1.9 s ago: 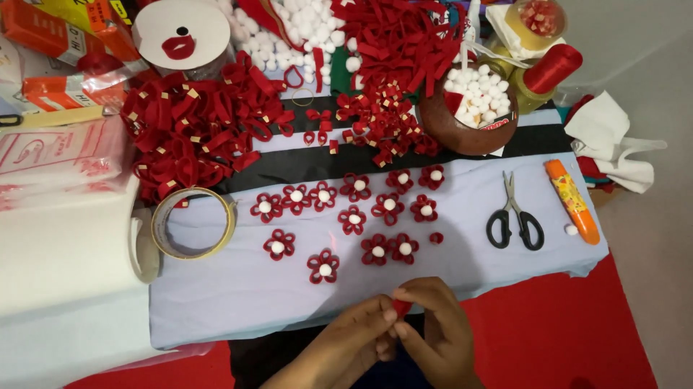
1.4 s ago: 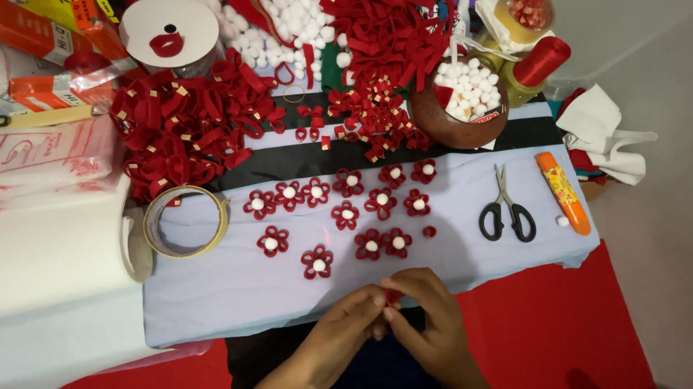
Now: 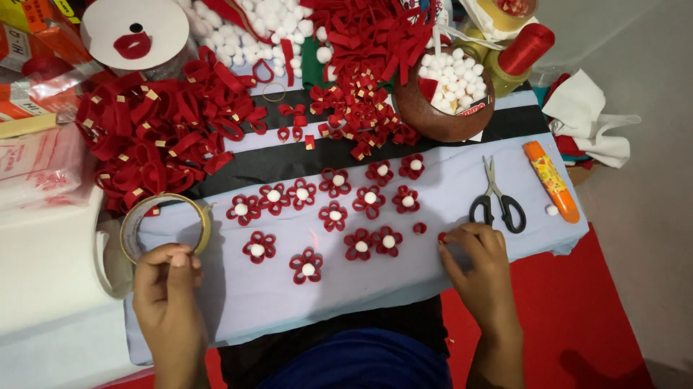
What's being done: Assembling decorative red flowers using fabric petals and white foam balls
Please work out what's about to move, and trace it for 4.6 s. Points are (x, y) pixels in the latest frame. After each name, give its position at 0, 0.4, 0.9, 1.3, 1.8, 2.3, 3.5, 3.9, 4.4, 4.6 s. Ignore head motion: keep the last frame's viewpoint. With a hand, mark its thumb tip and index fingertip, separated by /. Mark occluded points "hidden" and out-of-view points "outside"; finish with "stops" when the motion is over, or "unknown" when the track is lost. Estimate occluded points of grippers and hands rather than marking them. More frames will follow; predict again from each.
red fabric petal loop: (443, 238) (432, 229) stops
left hand: (178, 255)/(185, 252) (185, 256)/(189, 255) (187, 257)/(191, 254) (188, 257)/(193, 254) (189, 255)/(195, 254) (190, 257)/(197, 253) (192, 259)/(199, 255) (198, 258)/(206, 253) (205, 256)/(213, 252) (204, 256)/(212, 251)
right hand: (441, 249)/(445, 236) (432, 239)/(431, 229) (430, 239)/(428, 229) (427, 240)/(430, 231) (427, 246)/(437, 231) (428, 245)/(431, 221) (440, 226)/(437, 211) (397, 138)/(392, 136) (388, 143)/(377, 137) (389, 125)/(394, 138)

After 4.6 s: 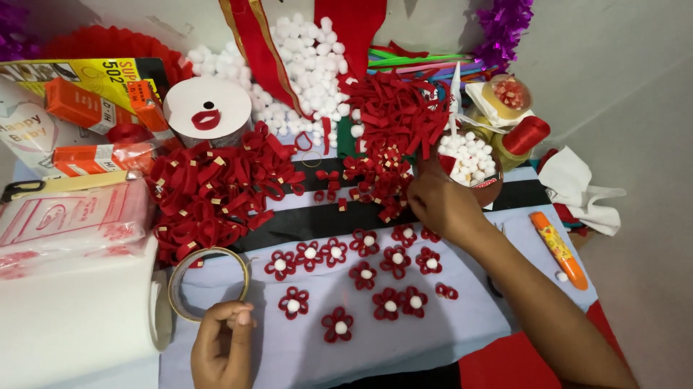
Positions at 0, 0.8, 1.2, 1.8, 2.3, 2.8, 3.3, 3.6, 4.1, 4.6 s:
red fabric petal loop: hidden hidden hidden hidden (429, 189) (435, 200) (413, 351) (408, 380) (413, 381) (412, 388)
red fabric petal loop: hidden hidden hidden hidden hidden (425, 205) (402, 356) (399, 384) outside outside
left hand: (244, 315)/(250, 310) (243, 311)/(249, 307) (242, 312)/(248, 308) (243, 313)/(248, 308) (245, 310)/(250, 306) (247, 312)/(254, 306) (348, 374)/(344, 347) outside/(399, 371) (376, 387)/outside outside/(403, 382)
right hand: (414, 196)/(418, 208) (427, 201)/(421, 199) (402, 199)/(400, 198) (402, 199)/(403, 198) (435, 194)/(436, 195) (440, 210)/(454, 207) (416, 359)/(425, 353) (413, 388)/(417, 387) (421, 388)/outside outside

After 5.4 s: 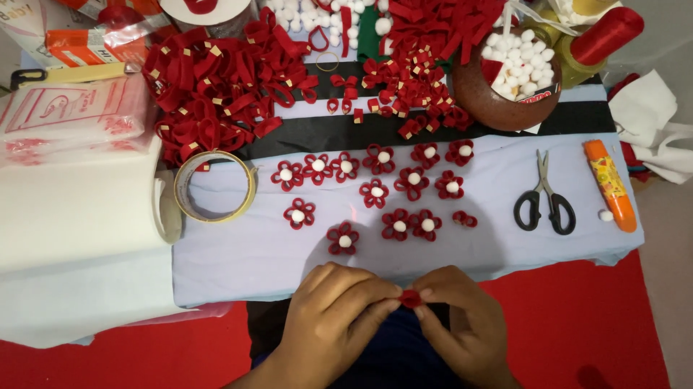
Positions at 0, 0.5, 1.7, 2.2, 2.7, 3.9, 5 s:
red fabric petal loop: (414, 298) (416, 300) (480, 240) (479, 237) (473, 228) stops
red fabric petal loop: (402, 298) (385, 305) (365, 300) stops
left hand: (398, 297)/(395, 289) (407, 303)/(398, 299) (382, 299)/(381, 291) (382, 299)/(380, 292) stops
right hand: (419, 307)/(421, 297) (421, 308)/(419, 304) (482, 253)/(474, 242) (476, 247)/(476, 239) (468, 240)/(469, 233) (456, 228)/(475, 245) (467, 249)/(484, 243)

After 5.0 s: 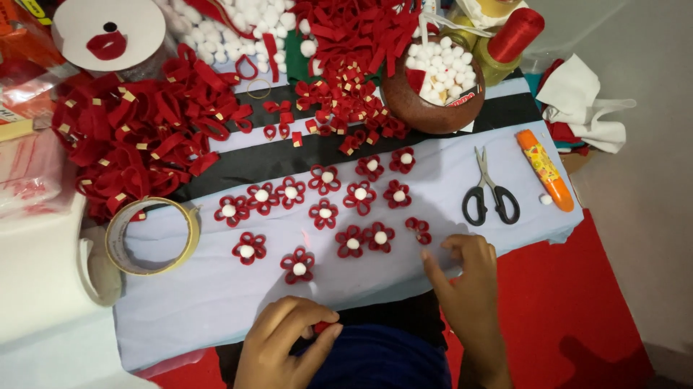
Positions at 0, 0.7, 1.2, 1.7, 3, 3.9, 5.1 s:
red fabric petal loop: (322, 326) (354, 315) (363, 319) (370, 326) (388, 315) (377, 323) (376, 318)
left hand: (339, 323)/(333, 319) (355, 321)/(360, 305) (360, 329)/(358, 293) (363, 331)/(365, 294) (364, 343)/(377, 312) (367, 329)/(369, 321) (367, 319)/(371, 317)
right hand: (424, 255)/(440, 246) (382, 324)/(379, 315) (379, 325)/(379, 315) (384, 330)/(385, 325) (396, 317)/(397, 311) (388, 330)/(389, 323) (384, 323)/(375, 309)

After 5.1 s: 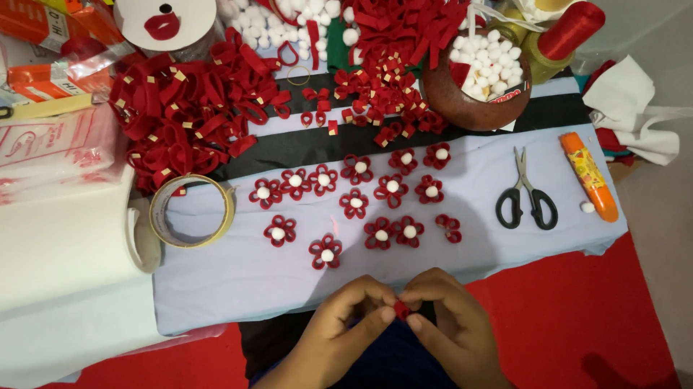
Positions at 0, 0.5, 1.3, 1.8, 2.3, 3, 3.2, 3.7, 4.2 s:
red fabric petal loop: (402, 309) (395, 305) (396, 310) (399, 308) (397, 306) (446, 259) (478, 224) (439, 240) (438, 241)
left hand: (392, 309)/(396, 308) (387, 303)/(390, 304) (390, 304)/(398, 305) (389, 305)/(396, 309) (388, 303)/(393, 305) (373, 298)/(379, 293) (367, 297)/(374, 298) (371, 302)/(376, 303) (372, 304)/(377, 305)
right hand: (410, 315)/(401, 300) (411, 320)/(408, 295) (395, 311)/(393, 295) (392, 316)/(396, 292) (399, 310)/(400, 294) (444, 268)/(445, 252) (479, 236)/(477, 216) (446, 249)/(435, 231) (438, 249)/(440, 232)

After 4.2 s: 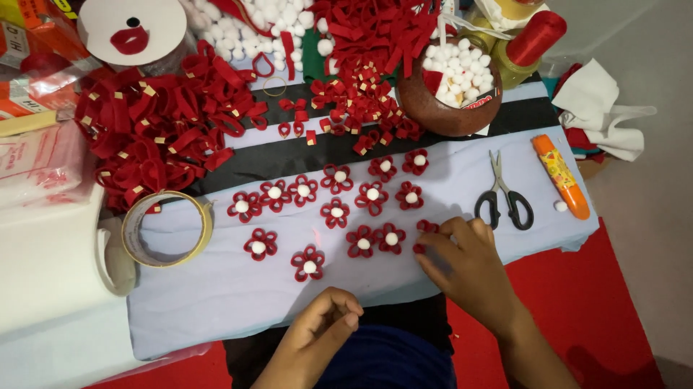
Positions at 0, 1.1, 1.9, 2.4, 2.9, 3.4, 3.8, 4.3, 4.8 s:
left hand: (355, 316)/(360, 316) (354, 315)/(359, 317) (300, 313)/(306, 310) (258, 302)/(261, 295) (236, 268)/(236, 260) (234, 266)/(235, 259) (234, 265)/(237, 259) (240, 265)/(243, 258) (244, 266)/(248, 260)
right hand: (418, 256)/(420, 239) (439, 250)/(436, 231) (421, 247)/(420, 238) (461, 237)/(463, 230) (459, 241)/(456, 232) (419, 220)/(418, 210) (396, 134)/(389, 124) (390, 142)/(379, 125) (392, 139)/(396, 138)

